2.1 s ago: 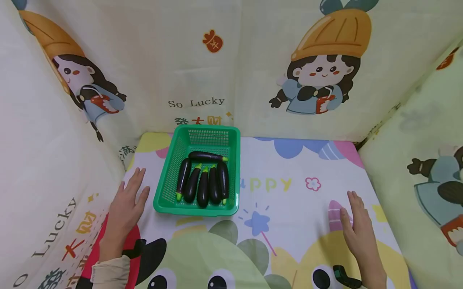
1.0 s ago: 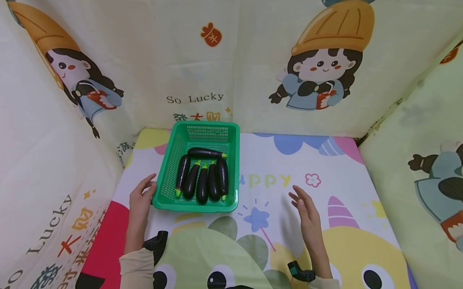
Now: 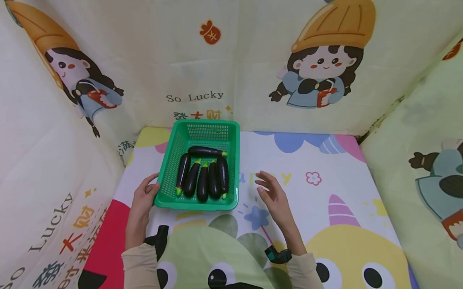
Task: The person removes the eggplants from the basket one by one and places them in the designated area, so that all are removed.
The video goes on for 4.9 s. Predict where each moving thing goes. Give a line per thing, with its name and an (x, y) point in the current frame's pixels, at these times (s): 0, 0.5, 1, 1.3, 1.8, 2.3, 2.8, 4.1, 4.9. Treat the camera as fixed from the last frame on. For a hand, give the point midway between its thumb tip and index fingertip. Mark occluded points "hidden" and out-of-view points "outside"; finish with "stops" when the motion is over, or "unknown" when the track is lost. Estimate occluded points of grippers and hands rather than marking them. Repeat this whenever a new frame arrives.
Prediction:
right hand: (258, 181) (238, 176) (225, 163) (216, 157) (203, 146) (193, 140) (191, 140) (193, 147) (193, 150)

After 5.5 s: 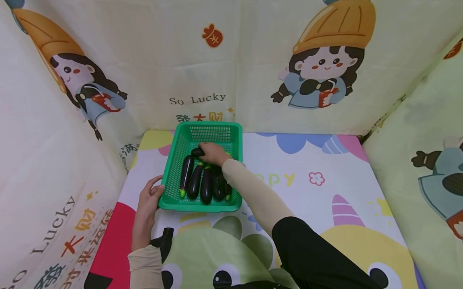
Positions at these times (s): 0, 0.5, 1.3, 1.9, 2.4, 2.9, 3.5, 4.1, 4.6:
dark purple eggplant: (203, 153) (200, 150) (195, 144) (195, 143) (200, 146) (207, 148) (213, 149) (219, 150) (225, 154)
right hand: (196, 153) (194, 150) (188, 143) (187, 142) (192, 141) (200, 141) (207, 140) (214, 139) (222, 140)

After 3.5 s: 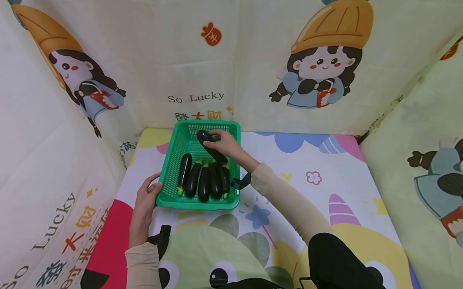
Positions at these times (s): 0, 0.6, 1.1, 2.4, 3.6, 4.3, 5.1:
dark purple eggplant: (211, 147) (217, 148) (223, 152) (241, 159) (256, 167) (263, 174) (265, 176)
right hand: (205, 138) (212, 137) (220, 139) (240, 146) (259, 156) (265, 164) (268, 166)

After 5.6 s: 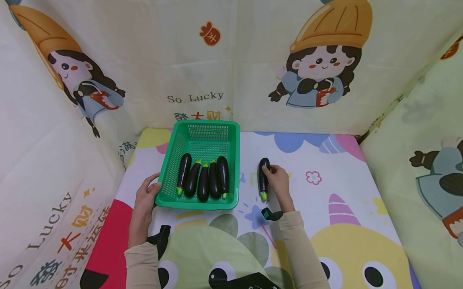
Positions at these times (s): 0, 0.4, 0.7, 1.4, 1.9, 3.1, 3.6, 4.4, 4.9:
right hand: (267, 167) (267, 166) (269, 166) (269, 161) (256, 161) (226, 168) (215, 167) (210, 160) (213, 164)

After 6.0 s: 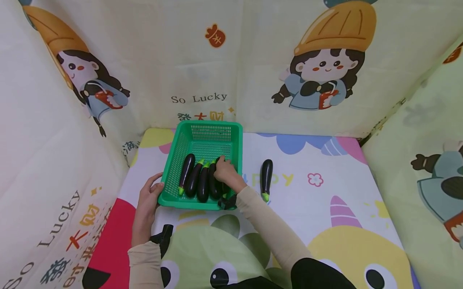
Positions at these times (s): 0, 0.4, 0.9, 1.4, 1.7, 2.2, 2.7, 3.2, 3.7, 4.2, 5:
dark purple eggplant: (224, 177) (224, 177) (222, 176) (220, 174) (217, 175) (217, 175) (220, 171) (228, 168) (245, 167) (261, 172) (273, 175)
right hand: (220, 163) (220, 164) (219, 162) (219, 159) (219, 159) (217, 159) (222, 156) (231, 154) (249, 156) (266, 161) (280, 165)

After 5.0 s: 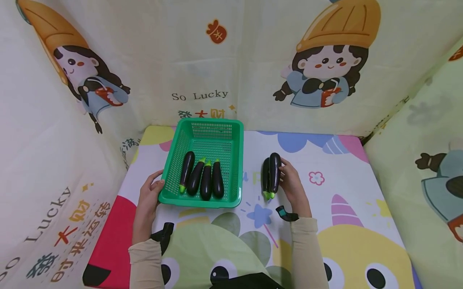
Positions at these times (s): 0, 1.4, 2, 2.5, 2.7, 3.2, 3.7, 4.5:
dark purple eggplant: (274, 173) (283, 175) (287, 177) (286, 177) (285, 178) (284, 177) (282, 178) (280, 178)
right hand: (281, 163) (290, 166) (293, 167) (292, 167) (289, 167) (287, 167) stops

